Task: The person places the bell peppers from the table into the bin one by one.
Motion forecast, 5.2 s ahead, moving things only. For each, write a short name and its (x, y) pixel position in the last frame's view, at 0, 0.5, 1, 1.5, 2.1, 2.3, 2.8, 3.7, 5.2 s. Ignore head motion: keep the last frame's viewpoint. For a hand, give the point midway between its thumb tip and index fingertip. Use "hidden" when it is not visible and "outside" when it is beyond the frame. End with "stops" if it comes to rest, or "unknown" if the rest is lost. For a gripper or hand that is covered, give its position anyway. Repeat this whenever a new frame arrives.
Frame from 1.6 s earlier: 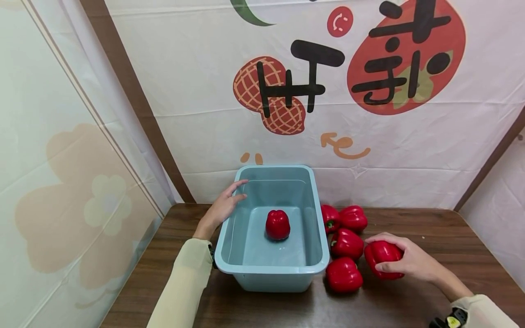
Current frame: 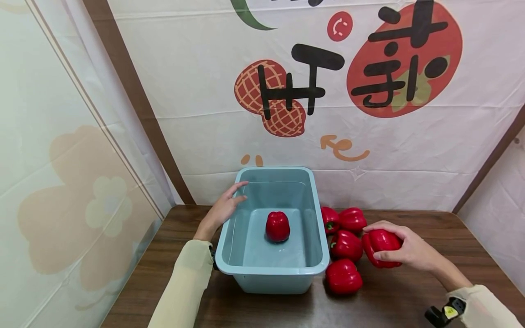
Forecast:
red bell pepper: (382, 248) (382, 246) (380, 244) (379, 239) (378, 236) (377, 235) (374, 232) (369, 229) (357, 220)
right hand: (359, 241) (358, 238) (357, 236) (356, 232) (355, 229) (354, 228) (350, 225) (347, 222) (334, 215)

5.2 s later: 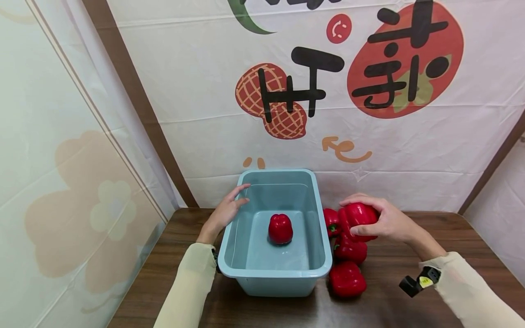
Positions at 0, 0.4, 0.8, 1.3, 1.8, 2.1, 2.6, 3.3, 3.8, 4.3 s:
red bell pepper: (359, 221) (356, 220) (353, 218) (351, 215) (346, 211) (344, 210) (338, 209) (325, 210) (314, 212) (302, 217)
right hand: (336, 217) (333, 215) (330, 212) (329, 209) (326, 205) (323, 204) (317, 202) (304, 204) (292, 206) (280, 213)

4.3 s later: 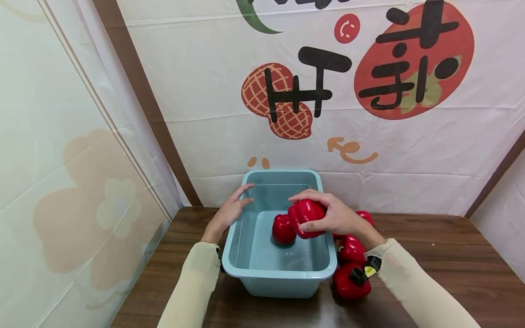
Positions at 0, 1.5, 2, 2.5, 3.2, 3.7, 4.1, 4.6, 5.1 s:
red bell pepper: (308, 218) (300, 225) (299, 226) (299, 226) (302, 263) stops
right hand: (285, 214) (276, 221) (276, 221) (276, 222) (276, 218) (279, 213) (303, 200) (333, 210) (342, 224)

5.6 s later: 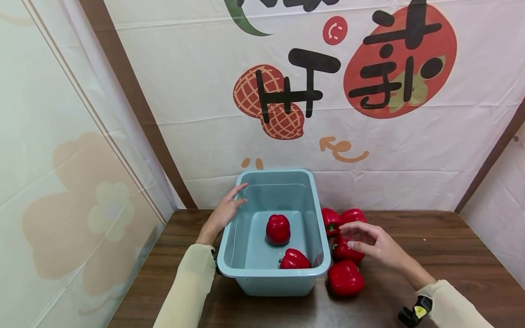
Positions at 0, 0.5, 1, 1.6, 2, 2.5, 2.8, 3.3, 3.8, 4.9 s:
right hand: (335, 235) (330, 250) (327, 264) (324, 273) (323, 272) (326, 271) (327, 270) (328, 269) stops

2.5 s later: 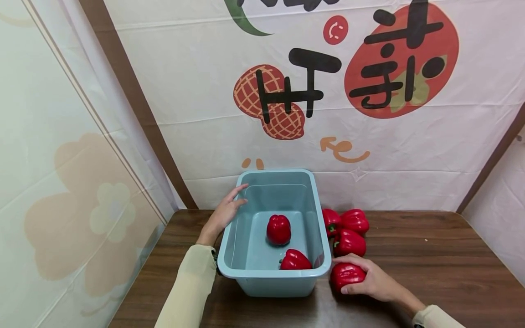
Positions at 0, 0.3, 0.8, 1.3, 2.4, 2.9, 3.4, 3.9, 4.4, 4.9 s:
red bell pepper: (349, 278) (349, 278) (349, 278) (349, 277) (349, 273) (351, 269) (351, 264) (352, 261) (356, 253) (361, 247)
right hand: (327, 271) (328, 271) (328, 270) (328, 270) (327, 266) (329, 263) (330, 258) (331, 256) (336, 247) (340, 241)

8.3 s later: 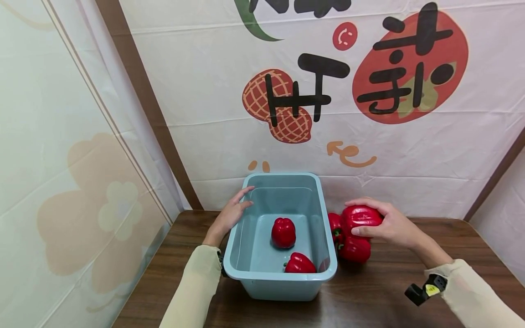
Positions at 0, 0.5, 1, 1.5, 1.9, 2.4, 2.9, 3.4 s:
red bell pepper: (362, 222) (359, 220) (353, 218) (348, 215) (344, 214) (339, 213) (334, 214) (327, 214)
right hand: (340, 217) (337, 214) (332, 213) (328, 211) (324, 209) (318, 210) (312, 210) (306, 211)

